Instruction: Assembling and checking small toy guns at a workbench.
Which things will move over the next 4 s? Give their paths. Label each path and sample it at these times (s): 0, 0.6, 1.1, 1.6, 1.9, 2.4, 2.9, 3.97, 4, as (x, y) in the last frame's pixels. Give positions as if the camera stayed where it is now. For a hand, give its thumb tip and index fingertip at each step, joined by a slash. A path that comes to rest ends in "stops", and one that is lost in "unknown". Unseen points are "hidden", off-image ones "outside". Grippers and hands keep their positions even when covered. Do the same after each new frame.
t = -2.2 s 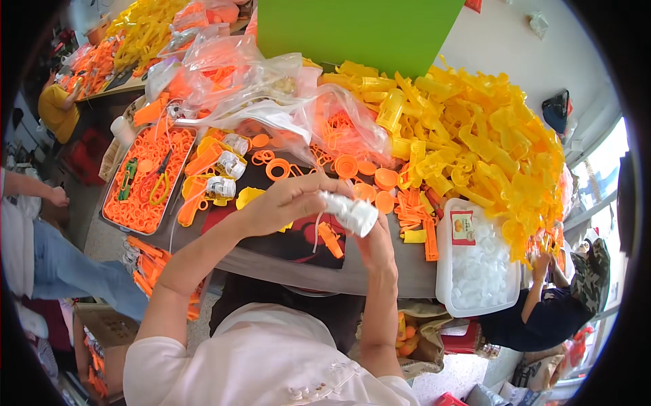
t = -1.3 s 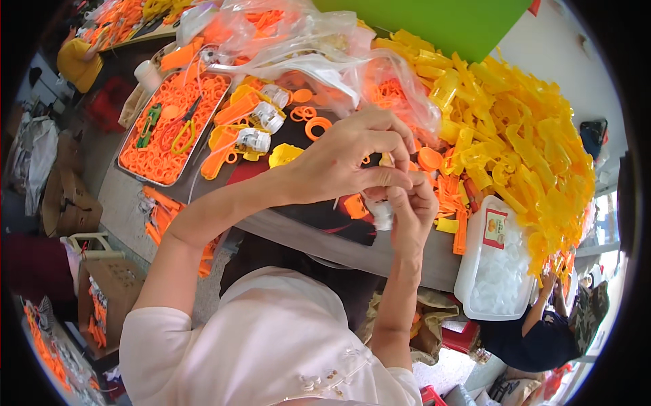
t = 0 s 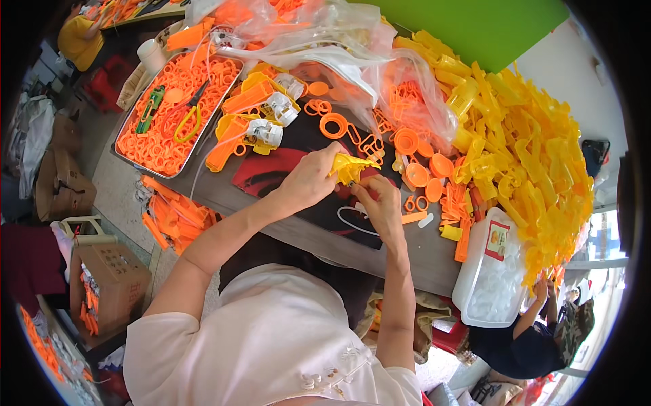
white motor mechanism with tube: hidden hidden (360, 184) (364, 190) (363, 175) (360, 215) (362, 216) hidden hidden
yellow toy gun shell: (351, 167) (338, 171) (339, 167) (336, 165) (348, 180) (348, 180) (348, 180) (337, 172) (337, 172)
orange battery holder: (412, 217) (412, 217) (392, 214) (393, 225) (390, 229) (415, 196) (335, 201) (331, 186) (330, 185)
left hand: (335, 169)/(341, 156) (328, 168)/(331, 154) (338, 180)/(335, 175) (355, 194)/(366, 179) (353, 189)/(360, 169) (346, 211)/(364, 208) (324, 206)/(328, 174) (325, 201)/(331, 182) (325, 200)/(331, 182)
right hand: (354, 189)/(358, 186) (341, 185)/(351, 185) (403, 224)/(410, 205) (399, 235)/(409, 228) (397, 236)/(404, 233) (421, 203)/(431, 184) (345, 234)/(360, 223) (356, 185)/(352, 174) (357, 184)/(352, 173)

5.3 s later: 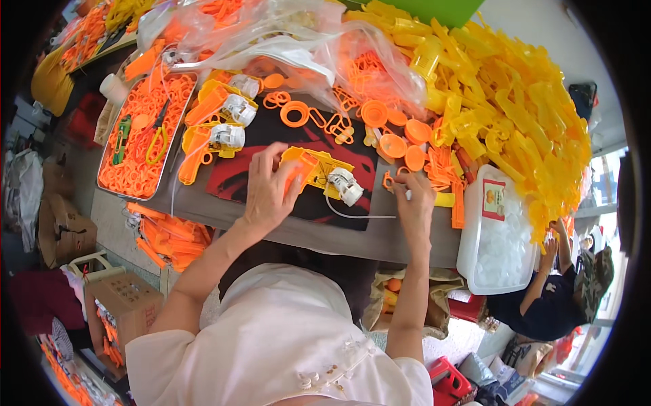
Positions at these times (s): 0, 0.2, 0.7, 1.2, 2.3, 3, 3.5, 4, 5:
white motor mechanism with tube: (345, 187) (345, 187) (345, 187) (345, 187) (335, 170) (326, 169) (328, 177) stops
yellow toy gun shell: (319, 168) (326, 172) (320, 172) (313, 168) (315, 181) (324, 188) (314, 188) stops
orange battery holder: (298, 175) (307, 183) (308, 180) (309, 177) (305, 171) (292, 187) (290, 197) stops
orange trigger ring: (389, 182) (388, 179) (318, 196) hidden (308, 193) stops
left hand: (302, 178)/(301, 162) (312, 175)/(318, 159) (311, 172)/(316, 158) (318, 176)/(317, 160) (308, 185)/(317, 174) (318, 180)/(328, 151) (318, 179)/(332, 156) (319, 178)/(335, 157) (321, 178)/(337, 157)
right hand: (396, 186)/(399, 180) (388, 184)/(393, 182) (322, 203)/(323, 189) (328, 206)/(320, 191) (335, 184)/(349, 160) (342, 219)/(349, 210) (328, 190)/(334, 178) (325, 186)/(332, 174) (331, 186)/(339, 174)

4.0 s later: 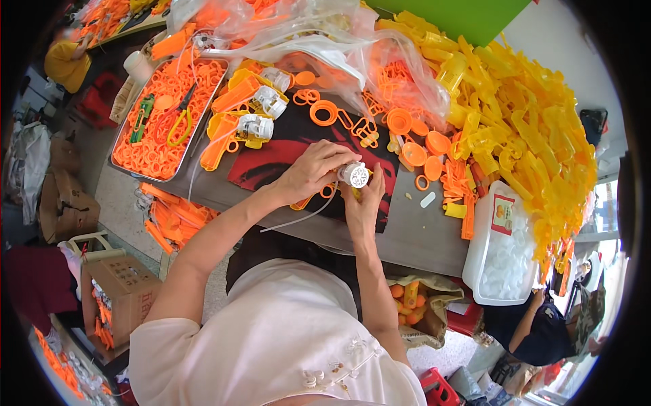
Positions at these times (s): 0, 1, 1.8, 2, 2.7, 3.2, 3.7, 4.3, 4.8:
white motor mechanism with tube: (354, 175) (356, 175) (352, 170) (350, 158) (359, 164) (351, 181) (359, 176) (358, 170) (352, 162)
yellow toy gun shell: (339, 184) (341, 186) (346, 186) (343, 178) (344, 174) (337, 188) (341, 178) (339, 169) (317, 158)
orange battery holder: (307, 195) (309, 197) (303, 194) (303, 188) (299, 189) hidden hidden (323, 163) hidden
left hand: (341, 177)/(359, 158) (342, 177)/(361, 158) (337, 174)/(355, 152) (338, 168)/(354, 145) (343, 169)/(358, 145) (338, 185)/(353, 164) (348, 174)/(359, 150) (340, 188)/(332, 169) (340, 178)/(341, 172)
right hand: (344, 185)/(351, 175) (350, 186)/(358, 175) (343, 200)/(371, 162) (340, 194)/(372, 153) (343, 185)/(373, 151) (356, 196)/(372, 167) (412, 141)/(419, 139) (364, 214)/(371, 205) (354, 182)/(356, 166)

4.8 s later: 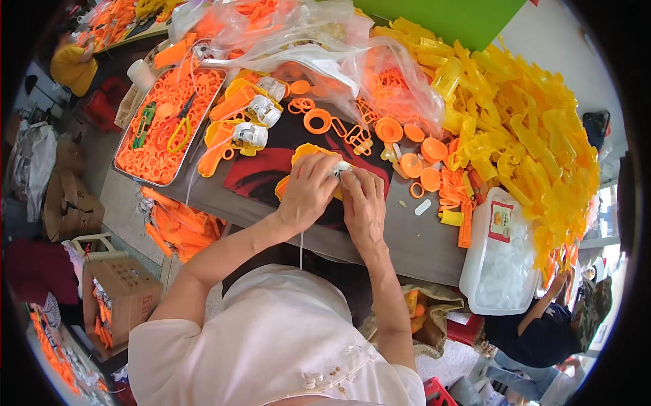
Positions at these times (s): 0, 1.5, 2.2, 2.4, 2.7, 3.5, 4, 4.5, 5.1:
white motor mechanism with tube: (342, 170) (350, 131) (328, 104) stops
yellow toy gun shell: (308, 165) (317, 121) (309, 100) stops
yellow toy gun shell: hidden hidden (473, 69) (471, 84) (447, 73) (270, 144) (282, 146) stops
left hand: (332, 186)/(332, 179) (324, 146)/(336, 126) (331, 160)/(339, 153) (336, 158)/(344, 150) (340, 153)/(346, 145) (197, 237)/(197, 235) (158, 185)/(146, 182) (167, 112)/(164, 107) (230, 54)/(230, 51)
right hand: (346, 190)/(347, 174) (377, 157)/(373, 142) (469, 91)/(475, 84) (470, 90)/(470, 86) (446, 110)/(455, 107) (324, 172)/(323, 155) (344, 182)/(342, 172) (348, 187)/(345, 179) (348, 191)/(346, 183)

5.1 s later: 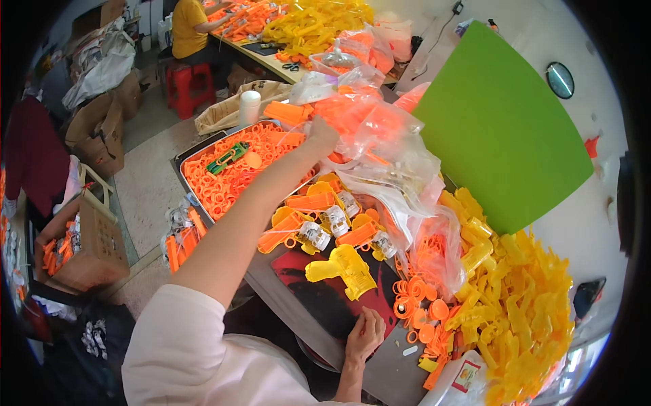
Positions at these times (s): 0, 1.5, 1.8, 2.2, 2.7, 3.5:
yellow toy gun shell: (345, 270) (345, 270) (345, 270) (345, 270) (345, 270) (356, 280)
white motor mechanism with tube: hidden (423, 301) (412, 279) (425, 327) (403, 326) (429, 361)
orange battery holder: hidden (382, 318) (368, 328) (373, 331) (379, 333) (388, 356)
left hand: (325, 143)/(326, 139) (412, 296)/(420, 293) (407, 289)/(409, 292) (400, 331)/(424, 287) (415, 317)/(417, 308) (364, 259)/(375, 250)
right hand: (362, 315)/(365, 309) (397, 312)/(406, 309) (409, 316)/(414, 312) (447, 309)/(451, 305) (436, 307)/(439, 302) (458, 343)/(458, 326)

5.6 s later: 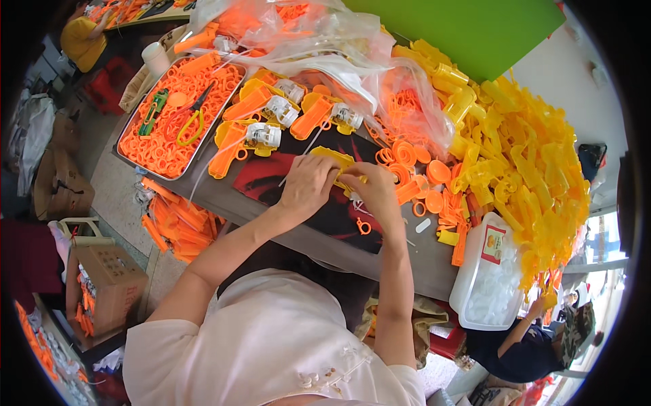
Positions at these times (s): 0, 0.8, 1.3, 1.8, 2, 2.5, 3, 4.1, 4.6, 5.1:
yellow toy gun shell: (336, 164) (322, 162) (348, 173) (348, 173) (348, 173) (338, 173) (333, 164) (342, 169) (345, 171) (336, 167)
white motor mechanism with tube: (357, 201) (365, 184) (356, 175) (348, 212) (340, 209) (362, 189) hidden (366, 192) (367, 187) (374, 185)
orange battery holder: (411, 190) (394, 204) (407, 193) (333, 189) (325, 178) (319, 177) (323, 174) (326, 171) (327, 171) hidden
left hand: (334, 167)/(332, 157) (366, 190)/(364, 169) (350, 188)/(358, 166) (332, 194)/(329, 166) (322, 184)/(326, 157) (321, 190)/(322, 165) (321, 185)/(327, 169) (324, 182)/(330, 165) (322, 185)/(331, 167) (357, 185)/(386, 167)
right hand: (349, 178)/(355, 177) (411, 208)/(411, 198) (418, 206)/(417, 198) (337, 237)/(336, 229) (337, 226)/(352, 202) (368, 184)/(376, 191) (347, 171)/(346, 163) (358, 199)/(367, 175) (362, 194)/(377, 175) (365, 194)/(396, 165)

